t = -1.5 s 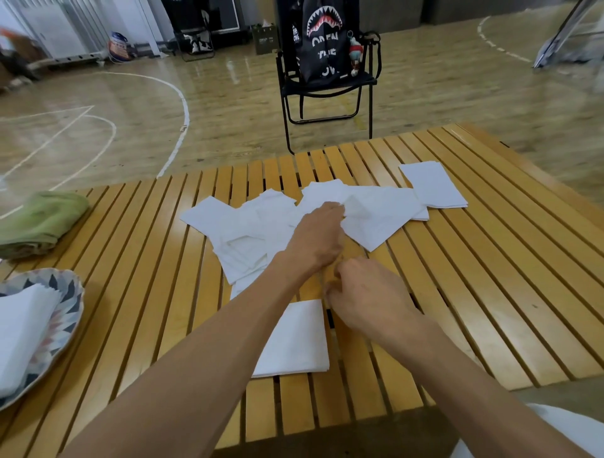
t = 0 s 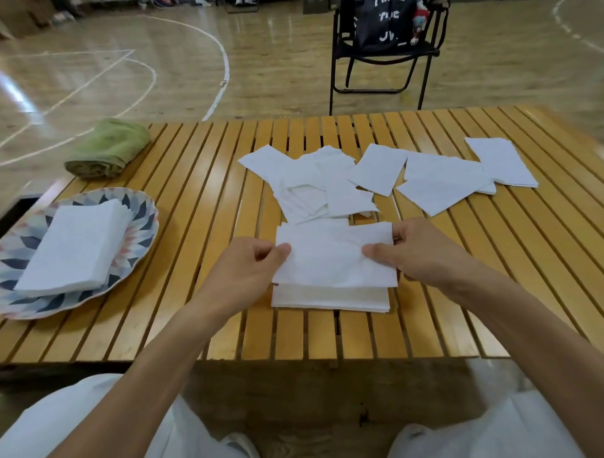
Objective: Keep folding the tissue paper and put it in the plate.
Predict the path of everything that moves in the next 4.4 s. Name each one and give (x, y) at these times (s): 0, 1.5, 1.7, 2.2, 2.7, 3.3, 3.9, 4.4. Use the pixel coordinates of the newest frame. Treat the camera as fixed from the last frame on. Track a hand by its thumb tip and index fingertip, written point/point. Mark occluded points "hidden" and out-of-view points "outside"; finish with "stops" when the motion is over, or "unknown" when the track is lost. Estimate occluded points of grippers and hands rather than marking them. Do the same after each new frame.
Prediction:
stack of folded white tissues: (330, 296) (334, 284) (328, 258) (333, 246) (332, 229) (326, 232) (207, 227) (77, 236)
white tissue sheet: (335, 255) (333, 281) hidden hidden hidden hidden hidden hidden
left hand: (287, 240)/(278, 277) (324, 278)/(327, 235) (330, 240)/(325, 234) (323, 229)/(319, 191) (321, 222)/(311, 183) (311, 219)/(311, 210) (162, 192)/(174, 197) (22, 210)/(28, 213)
right hand: (365, 246)/(367, 249) (344, 277)/(338, 258) (337, 228)/(340, 178) (330, 232)/(320, 207) (331, 219)/(319, 203) (323, 223)/(319, 208) (212, 209)/(201, 205) (83, 221)/(91, 217)

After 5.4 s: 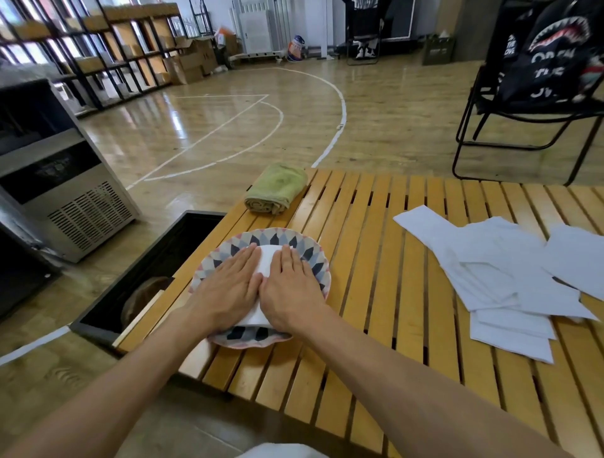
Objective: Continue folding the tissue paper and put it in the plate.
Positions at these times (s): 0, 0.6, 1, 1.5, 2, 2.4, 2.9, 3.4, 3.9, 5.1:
stack of folded white tissues: hidden hidden hidden (522, 262) (523, 266) (559, 269) outside (598, 431) outside outside
left hand: (260, 274)/(257, 246) (263, 277)/(257, 245) (360, 256)/(360, 225) (498, 273)/(494, 259) (486, 292)/(497, 262) (514, 314)/(496, 267) (530, 332)/(529, 320) (494, 363)/(461, 377) (504, 336)/(485, 357) (550, 410)/(569, 402)
right hand: (264, 274)/(278, 246) (265, 275)/(282, 245) (361, 254)/(365, 230) (520, 281)/(544, 276) (525, 277)/(537, 272) (574, 282)/(575, 291) outside/(580, 344) (587, 369)/(591, 382) (594, 369)/(585, 377) outside

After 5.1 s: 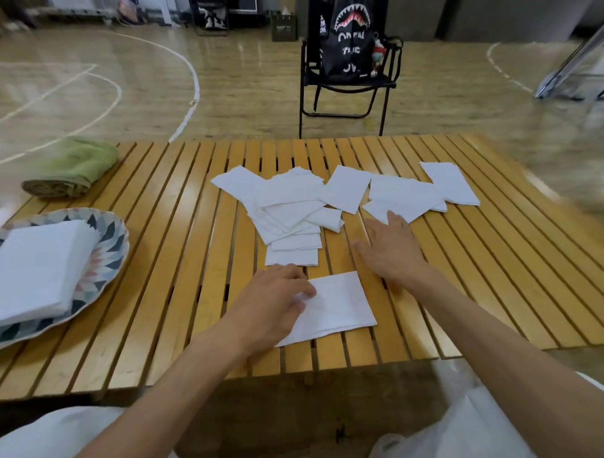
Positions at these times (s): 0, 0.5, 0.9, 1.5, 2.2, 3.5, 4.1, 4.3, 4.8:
white tissue sheet: (398, 206) (394, 207) (355, 212) (312, 236) (314, 291) (313, 302) stops
white tissue sheet: (408, 190) (408, 190) (408, 190) (408, 190) (408, 190) (406, 191) (402, 217) (401, 218) (371, 206)
left hand: (305, 297)/(319, 287) (303, 296)/(312, 286) (308, 268)/(291, 239) (283, 252)/(285, 245) (277, 277)/(283, 288) (300, 304)/(309, 284) (298, 305)/(305, 285) (297, 303)/(305, 285) (306, 281)/(303, 251)
right hand: (356, 239)/(364, 224) (386, 226)/(381, 231) (368, 212)/(356, 202) (355, 224)/(346, 218) (345, 269)/(348, 280) (376, 218)/(393, 219) (402, 224)/(400, 216) (404, 222)/(402, 213) (375, 187)/(378, 190)

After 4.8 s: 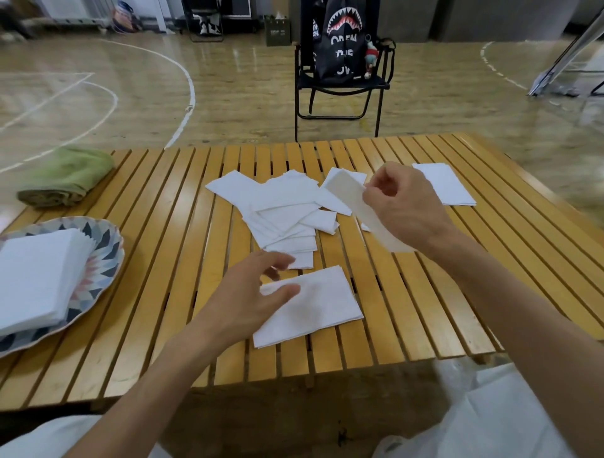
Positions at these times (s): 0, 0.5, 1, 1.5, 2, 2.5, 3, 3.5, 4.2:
white tissue sheet: (363, 208) (294, 257) (307, 294) (305, 304) stops
white tissue sheet: hidden (404, 226) (404, 226) (404, 226) (404, 226) (404, 222) (406, 224) (402, 223) (309, 255)
left hand: (300, 285)/(296, 254) (262, 232)/(267, 236) (262, 284)/(264, 298) (264, 296)/(249, 304) (296, 314)/(300, 282) (293, 296)/(299, 274) (291, 295)/(297, 275) (291, 292)/(296, 273) (285, 248)/(286, 235)
right hand: (366, 189)/(370, 192) (310, 236)/(314, 245) (336, 270)/(342, 280) (334, 282)/(347, 283) (328, 282)/(330, 276) (415, 234)/(413, 227) (411, 236)/(415, 238) (418, 215)/(417, 219) (330, 241)/(322, 255)

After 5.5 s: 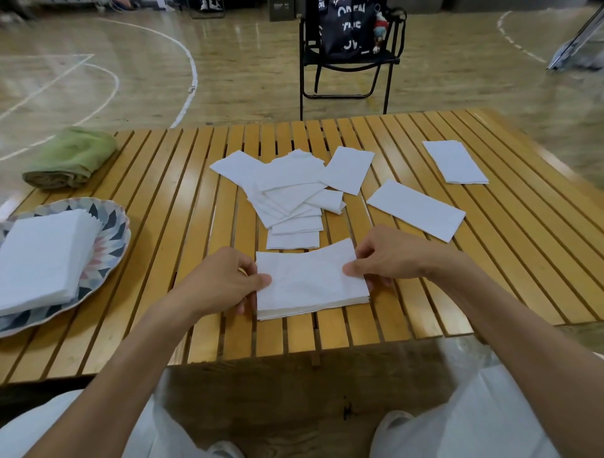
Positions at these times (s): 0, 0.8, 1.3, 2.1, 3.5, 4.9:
white tissue sheet: (416, 210) (416, 210) (407, 202) (370, 191) (366, 214) (311, 261)
white tissue sheet: hidden hidden hidden (367, 196) (364, 221) (380, 217)
left hand: (271, 274)/(263, 287) (309, 285)/(318, 264) (307, 273)/(319, 253) (303, 264)/(315, 244) (299, 262)/(310, 245) (272, 249)/(280, 250)
right hand: (342, 266)/(355, 278) (335, 271)/(329, 255) (405, 215)/(406, 205) (391, 203)/(392, 203) (375, 209)/(381, 211) (344, 244)/(355, 251)

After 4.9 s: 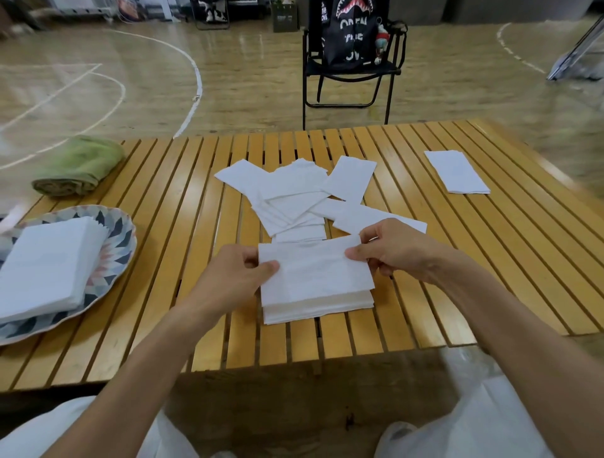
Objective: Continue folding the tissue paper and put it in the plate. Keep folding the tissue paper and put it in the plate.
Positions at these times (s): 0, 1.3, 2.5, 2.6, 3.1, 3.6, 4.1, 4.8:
stack of folded white tissues: (317, 304) (319, 289) (306, 241) (307, 241) (155, 243) outside outside (33, 256)
white tissue sheet: (315, 270) (319, 286) hidden hidden hidden hidden hidden hidden
left hand: (276, 258)/(284, 259) (285, 279)/(270, 247) (304, 251)/(300, 215) (308, 248)/(302, 214) (171, 225)/(163, 206) outside (13, 237)/outside (66, 265)/(58, 224)
right hand: (347, 253)/(358, 260) (342, 268)/(355, 250) (317, 258)/(302, 238) (314, 259)/(299, 246) (210, 228)/(203, 215) (49, 237)/(46, 241) (60, 236)/(78, 219) (44, 281)/(63, 232)

